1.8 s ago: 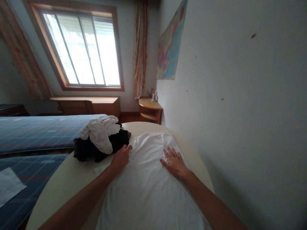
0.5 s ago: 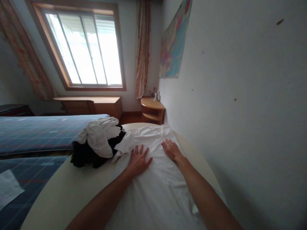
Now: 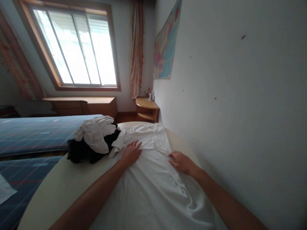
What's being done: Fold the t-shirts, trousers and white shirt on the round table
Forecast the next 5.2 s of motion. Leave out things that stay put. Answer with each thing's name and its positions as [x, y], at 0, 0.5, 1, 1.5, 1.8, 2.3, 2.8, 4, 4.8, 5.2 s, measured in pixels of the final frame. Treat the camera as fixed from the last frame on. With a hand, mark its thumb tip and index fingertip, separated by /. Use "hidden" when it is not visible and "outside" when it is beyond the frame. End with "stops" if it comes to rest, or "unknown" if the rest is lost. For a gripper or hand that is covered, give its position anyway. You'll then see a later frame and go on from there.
white t-shirt: [150, 163] [151, 168] [148, 170] [146, 170] [145, 168] [141, 165] [138, 167] [136, 171] [136, 175] [136, 176]
left hand: [141, 150]/[142, 143] [151, 163]/[151, 151] [153, 169]/[156, 158] [146, 171]/[152, 157] [141, 164]/[144, 154] [137, 166]/[140, 154] [152, 217]/[158, 189] outside outside outside
right hand: [169, 160]/[168, 157] [169, 159]/[169, 158] [162, 193]/[164, 193] [161, 195]/[158, 191] [157, 169]/[153, 162] [153, 158]/[153, 151] [153, 163]/[153, 154] [155, 166]/[154, 157] stops

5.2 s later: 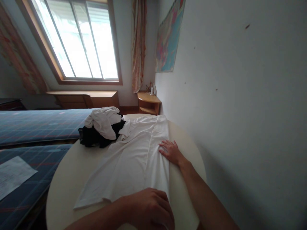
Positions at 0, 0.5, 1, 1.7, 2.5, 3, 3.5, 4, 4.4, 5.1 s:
white t-shirt: [143, 157] [143, 156] [144, 157] [144, 157] [144, 157] [144, 157] [146, 157] [148, 157] [148, 154] [152, 152]
left hand: outside [152, 183]/[155, 164] [149, 191]/[160, 182] [153, 183]/[155, 184] [146, 188]/[155, 190] [169, 229]/outside [167, 215]/[182, 201] [172, 202]/[180, 192] [162, 180]/[168, 165] [167, 177]/[171, 165]
right hand: [159, 150]/[158, 145] [161, 151]/[160, 145] [165, 147]/[163, 145] [158, 146]/[156, 146] [158, 150]/[154, 145] [158, 151]/[157, 143] [161, 149]/[160, 145] [163, 141]/[165, 143] [159, 137]/[161, 138] [160, 135]/[162, 131]

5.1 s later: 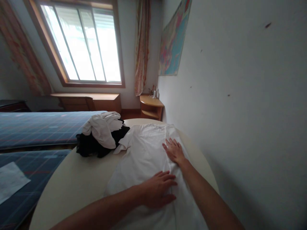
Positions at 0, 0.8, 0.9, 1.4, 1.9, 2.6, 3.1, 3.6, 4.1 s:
white t-shirt: [155, 165] [162, 167] [162, 167] [160, 167] [161, 171] [158, 165] stops
left hand: [174, 201]/[178, 184] [173, 196]/[172, 179] [165, 184]/[163, 169] [155, 173]/[155, 157] [147, 169]/[145, 155] [119, 136]/[119, 131] [123, 129]/[126, 123] [133, 150]/[136, 148] [127, 164]/[129, 164]
right hand: [163, 144]/[166, 139] [169, 150]/[171, 143] [167, 148]/[171, 142] [168, 147]/[172, 142] [171, 152]/[176, 146] [163, 147]/[169, 142] unknown

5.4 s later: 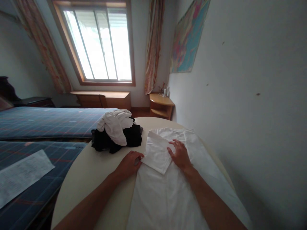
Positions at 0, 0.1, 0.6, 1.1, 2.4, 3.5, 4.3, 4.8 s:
white t-shirt: [170, 167] [170, 167] [171, 165] [170, 159] [173, 163] [171, 163] [184, 167] [179, 166]
left hand: [140, 162]/[144, 157] [139, 163]/[146, 159] [142, 161]/[147, 154] [142, 161]/[147, 156] [143, 160]/[144, 157] [143, 155]/[143, 152] [179, 171]/[181, 160] [175, 176]/[171, 159]
right hand: [168, 148]/[169, 143] [164, 152]/[164, 146] [156, 138]/[159, 137] [149, 127]/[150, 130] [150, 140]/[151, 140] [146, 139]/[147, 138] [177, 144]/[175, 139] [172, 155]/[171, 146]

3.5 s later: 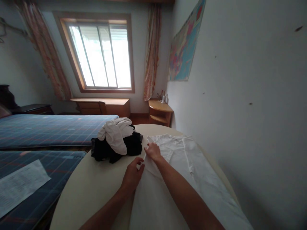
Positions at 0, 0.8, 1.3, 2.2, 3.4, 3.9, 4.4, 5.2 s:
white t-shirt: [172, 172] [185, 176] [180, 176] [161, 158] [164, 171] [166, 170] [166, 170] [167, 172]
left hand: [143, 164]/[143, 162] [180, 182]/[182, 169] [176, 187]/[172, 168] [157, 156]/[157, 146] [148, 187]/[150, 171] [153, 201]/[155, 195] outside/[166, 215] [143, 179]/[145, 176]
right hand: [146, 147]/[147, 146] [177, 153]/[175, 147] [172, 164]/[171, 154] [158, 142]/[159, 137] [165, 161]/[164, 155] [165, 163]/[161, 158] [164, 160]/[160, 156] [161, 171]/[159, 169]

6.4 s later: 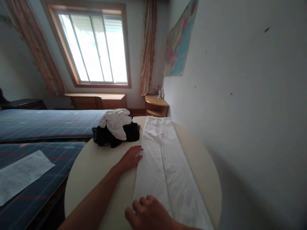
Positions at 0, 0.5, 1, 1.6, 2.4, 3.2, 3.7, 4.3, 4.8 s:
white t-shirt: [163, 157] [162, 157] [162, 156] [160, 150] [160, 150] [160, 150] [161, 151] [162, 154] [162, 150]
left hand: [140, 156]/[143, 150] [141, 156]/[144, 150] [155, 180]/[164, 170] [161, 174]/[162, 176] [166, 183]/[171, 183] [163, 185]/[171, 181] [168, 199]/[178, 193] [160, 182]/[167, 170] [154, 168]/[158, 155]
right hand: [125, 219]/[130, 217] outside/[126, 225] [155, 151]/[155, 151] [159, 134]/[156, 134] [162, 134]/[159, 134] [162, 133]/[160, 133] [159, 136]/[160, 132] [161, 141]/[163, 138] unknown

